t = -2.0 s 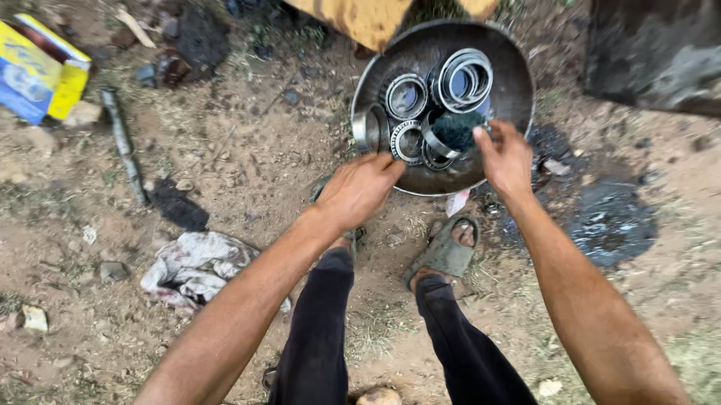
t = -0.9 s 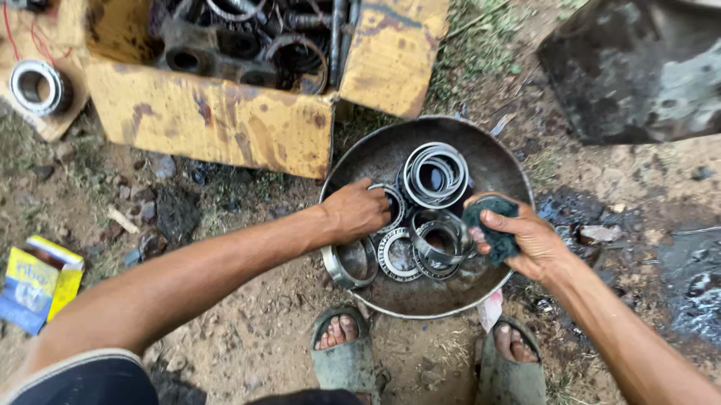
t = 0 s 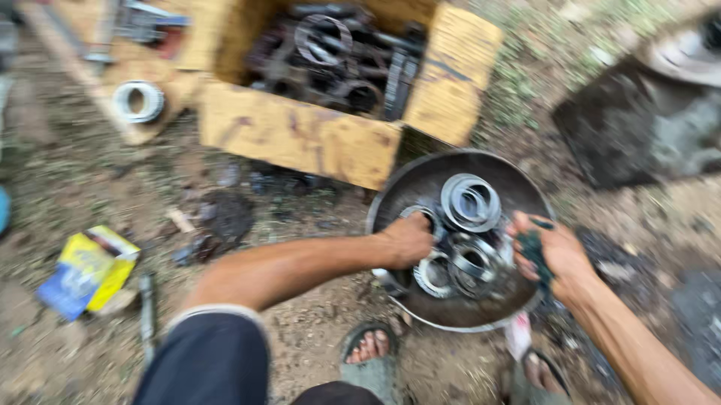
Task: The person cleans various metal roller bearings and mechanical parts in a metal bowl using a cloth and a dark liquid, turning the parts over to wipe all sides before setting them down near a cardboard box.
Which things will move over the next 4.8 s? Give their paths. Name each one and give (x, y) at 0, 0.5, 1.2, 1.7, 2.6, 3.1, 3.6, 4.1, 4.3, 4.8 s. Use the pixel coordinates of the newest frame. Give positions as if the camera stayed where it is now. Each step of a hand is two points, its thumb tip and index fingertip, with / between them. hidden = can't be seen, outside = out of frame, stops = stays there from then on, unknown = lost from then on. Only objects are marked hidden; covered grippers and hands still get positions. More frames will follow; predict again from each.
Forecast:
dark green cloth: (534, 252) (537, 246) (515, 239) (509, 241) (471, 256) (467, 244) (500, 241) (497, 244) (471, 259) (484, 253)
tapered roller bearing: (420, 223) (433, 227) (455, 234) (479, 243) (469, 257) (463, 264) (425, 248) (429, 231) (410, 230) (392, 240)
smooth steel bearing ring: (474, 259) (474, 259) (474, 259) (474, 259) (474, 259) (474, 259) (474, 259) (474, 259) (464, 276) (471, 269)
left hand: (412, 256)/(408, 252) (443, 201)/(441, 214) (463, 238)/(473, 243) (492, 265)/(493, 242) (484, 274)/(488, 248) (474, 282)/(478, 267) (431, 261)/(437, 257) (429, 243)/(440, 240) (412, 240)/(423, 235) (391, 250)/(403, 246)
right hand: (525, 217)/(519, 234) (545, 247)/(528, 207) (497, 233)/(501, 222) (491, 194)/(509, 234) (474, 251)/(475, 247) (474, 237)/(464, 236) (498, 256)/(496, 230) (488, 249)/(508, 220) (482, 255)/(482, 221) (475, 265)/(477, 248)

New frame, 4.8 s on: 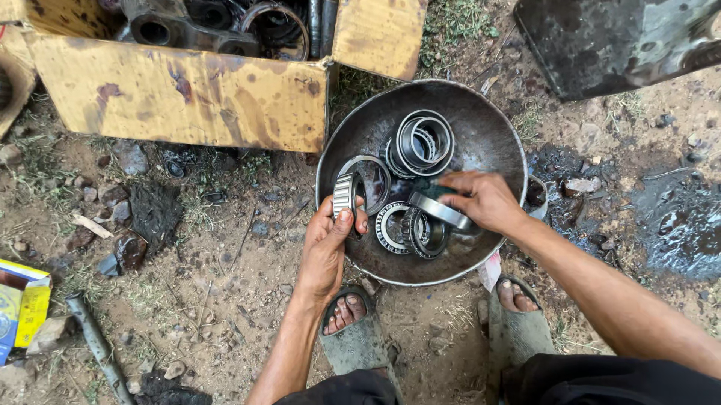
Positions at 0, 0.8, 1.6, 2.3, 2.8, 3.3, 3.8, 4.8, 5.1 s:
dark green cloth: (447, 189) (443, 183) (485, 173) (510, 161) (474, 162) (458, 178) (458, 172) (475, 143) (472, 158)
tapered roller bearing: (348, 198) (359, 203) (361, 199) (410, 182) (433, 166) (433, 153) (442, 153) (431, 169) (434, 167)
smooth steel bearing ring: (437, 210) (433, 213) (431, 194) stops
left hand: (349, 209)/(362, 201) (364, 213)/(376, 206) (365, 206)/(381, 200) (417, 193)/(431, 180) (450, 195)/(455, 161) (449, 185)/(455, 152) (456, 182)/(464, 148) (420, 144)/(452, 150) (418, 147)/(449, 156)
right hand: (439, 203)/(439, 185) (461, 195)/(440, 173) (492, 177)/(479, 158) (486, 176)/(471, 153) (440, 168)/(452, 159) (429, 178)/(420, 164) (413, 147)/(439, 168) (474, 172)/(456, 135) (457, 166)/(458, 161)

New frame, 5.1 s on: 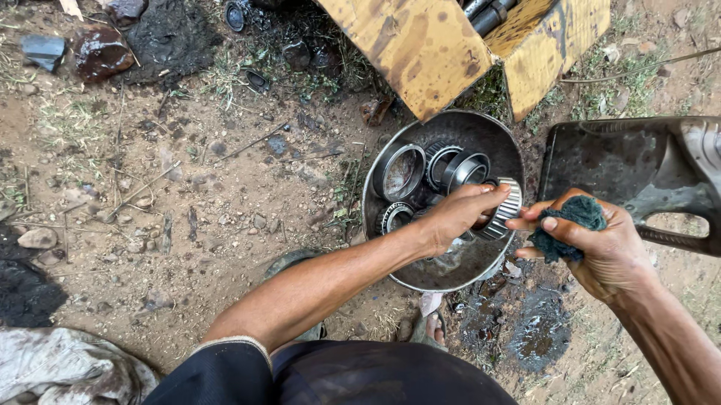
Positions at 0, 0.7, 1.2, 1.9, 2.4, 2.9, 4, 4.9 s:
dark green cloth: (570, 225) (584, 218) (590, 226) (511, 212) (516, 235) (518, 228) stops
tapered roller bearing: (500, 208) (517, 206) (517, 207) (496, 230) (499, 242) (502, 255) (542, 272) (554, 282)
left hand: (506, 185)/(517, 209) (506, 172)/(535, 196) (500, 163)/(534, 195) (483, 174)/(513, 193) (519, 264)/(526, 231) (521, 277)/(512, 227) (554, 320)/(534, 270) (556, 343)/(544, 288)
right hand: (551, 222)/(552, 219) (561, 198)/(557, 208) (579, 206)/(578, 214) (501, 226)/(502, 200) (508, 236)/(508, 216) (514, 232)/(515, 214) (546, 221)/(521, 217) (551, 234)/(521, 232)

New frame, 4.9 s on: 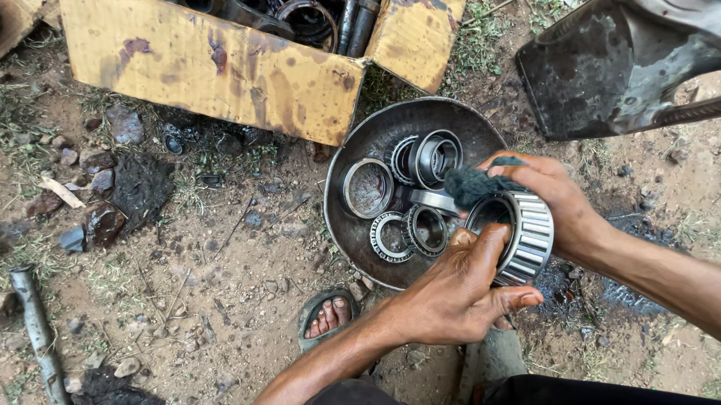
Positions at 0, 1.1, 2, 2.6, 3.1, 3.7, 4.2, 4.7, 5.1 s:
dark green cloth: (479, 183) (476, 201) (508, 203) (486, 237) (489, 221) (446, 224) (433, 227) (471, 200) (467, 188)
tapered roller bearing: (513, 237) (463, 236) (461, 228) (445, 226) (402, 224) (373, 224) (371, 227) (351, 231) (364, 232)
smooth steel bearing ring: (435, 202) (435, 202) (435, 202) (435, 202) (435, 202) (426, 221) (422, 223) (442, 208) (438, 209)
left hand: (535, 303)/(508, 246) (497, 261)/(473, 223) (490, 264)/(473, 211) (483, 264)/(466, 210) (428, 251)/(417, 221) (398, 244)/(389, 217) (396, 249)/(387, 224) (373, 248)/(366, 227) (387, 254)/(379, 232)
right hand: (511, 177)/(485, 188) (469, 221)/(465, 188) (506, 209)/(489, 172) (479, 258)/(460, 227) (514, 197)/(489, 193) (467, 230)/(436, 204) (450, 242)/(410, 208) (481, 214)/(476, 184) (474, 211)/(466, 183)

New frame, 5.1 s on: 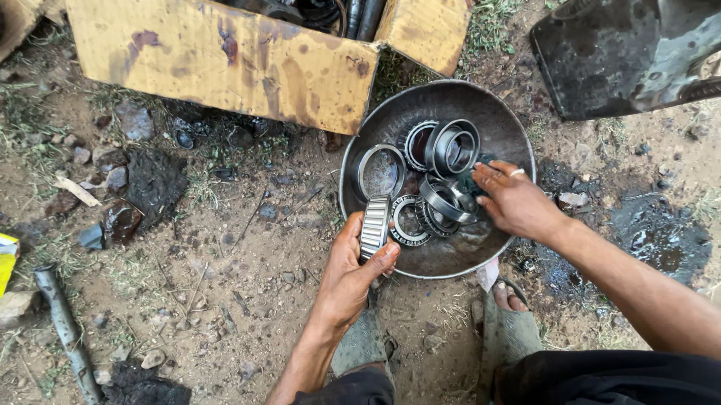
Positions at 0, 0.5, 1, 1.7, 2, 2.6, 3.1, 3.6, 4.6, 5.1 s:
dark green cloth: (478, 180) (469, 184) (468, 181) (506, 210) (496, 201) (559, 196) (538, 180) (530, 196) (531, 212) (482, 233)
tapered roller bearing: (375, 226) (380, 233) (387, 242) (420, 211) (451, 196) (463, 195) (473, 185) (478, 181) (465, 190) (453, 192)
smooth steel bearing ring: (447, 201) (449, 209) (439, 199) (430, 192) stops
left hand: (399, 248)/(391, 226) (402, 254)/(393, 230) (408, 265)/(401, 243) (443, 231)/(434, 211) (475, 220)/(463, 187) (485, 223)/(475, 185) (489, 217)/(489, 176) (495, 212)/(472, 165) (465, 176)/(479, 195) (435, 177)/(469, 183)
right hand: (485, 203)/(476, 174) (487, 207)/(456, 181) (477, 194)/(452, 172) (517, 205)/(502, 168) (527, 207)/(490, 168) (547, 199)/(541, 171) (517, 182)/(506, 162) (504, 173)/(505, 192) (510, 175)/(509, 186) (459, 223)/(463, 158)

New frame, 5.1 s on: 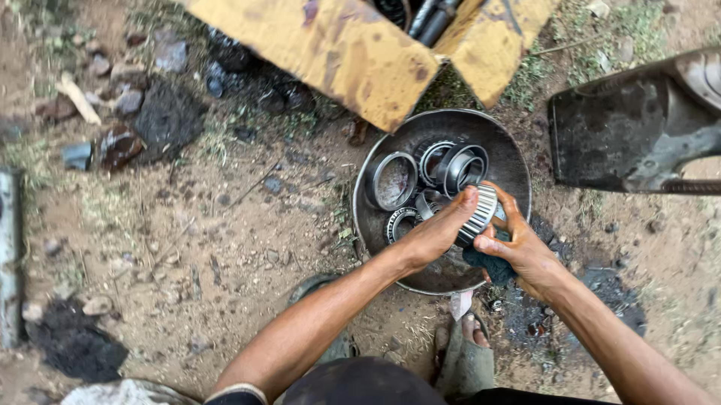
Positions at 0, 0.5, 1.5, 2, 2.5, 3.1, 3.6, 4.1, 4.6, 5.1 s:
dark green cloth: (491, 259) (482, 237) (464, 253) (468, 247) (492, 243) (476, 233) (486, 254) (529, 253) (463, 237) (492, 243)
tapered roller bearing: (477, 213) (470, 219) (466, 229) (469, 234) (474, 254) (480, 279) (511, 302) (455, 284) (477, 292) (475, 268)
left hand: (470, 192)/(493, 208) (463, 201)/(469, 220) (504, 215)/(484, 228) (515, 233)/(489, 238) (463, 266)/(441, 239) (479, 320)/(460, 284) (501, 358)/(502, 310) (464, 313)/(450, 279) (470, 341)/(464, 294) (479, 296)/(462, 268)
right hand: (475, 243)/(489, 186) (446, 243)/(505, 181) (471, 208)/(458, 179) (478, 201)/(453, 185) (492, 216)/(487, 195) (475, 203)/(455, 193) (489, 227)/(464, 222) (515, 257)/(504, 228) (460, 207)/(436, 204) (517, 213)/(472, 204)

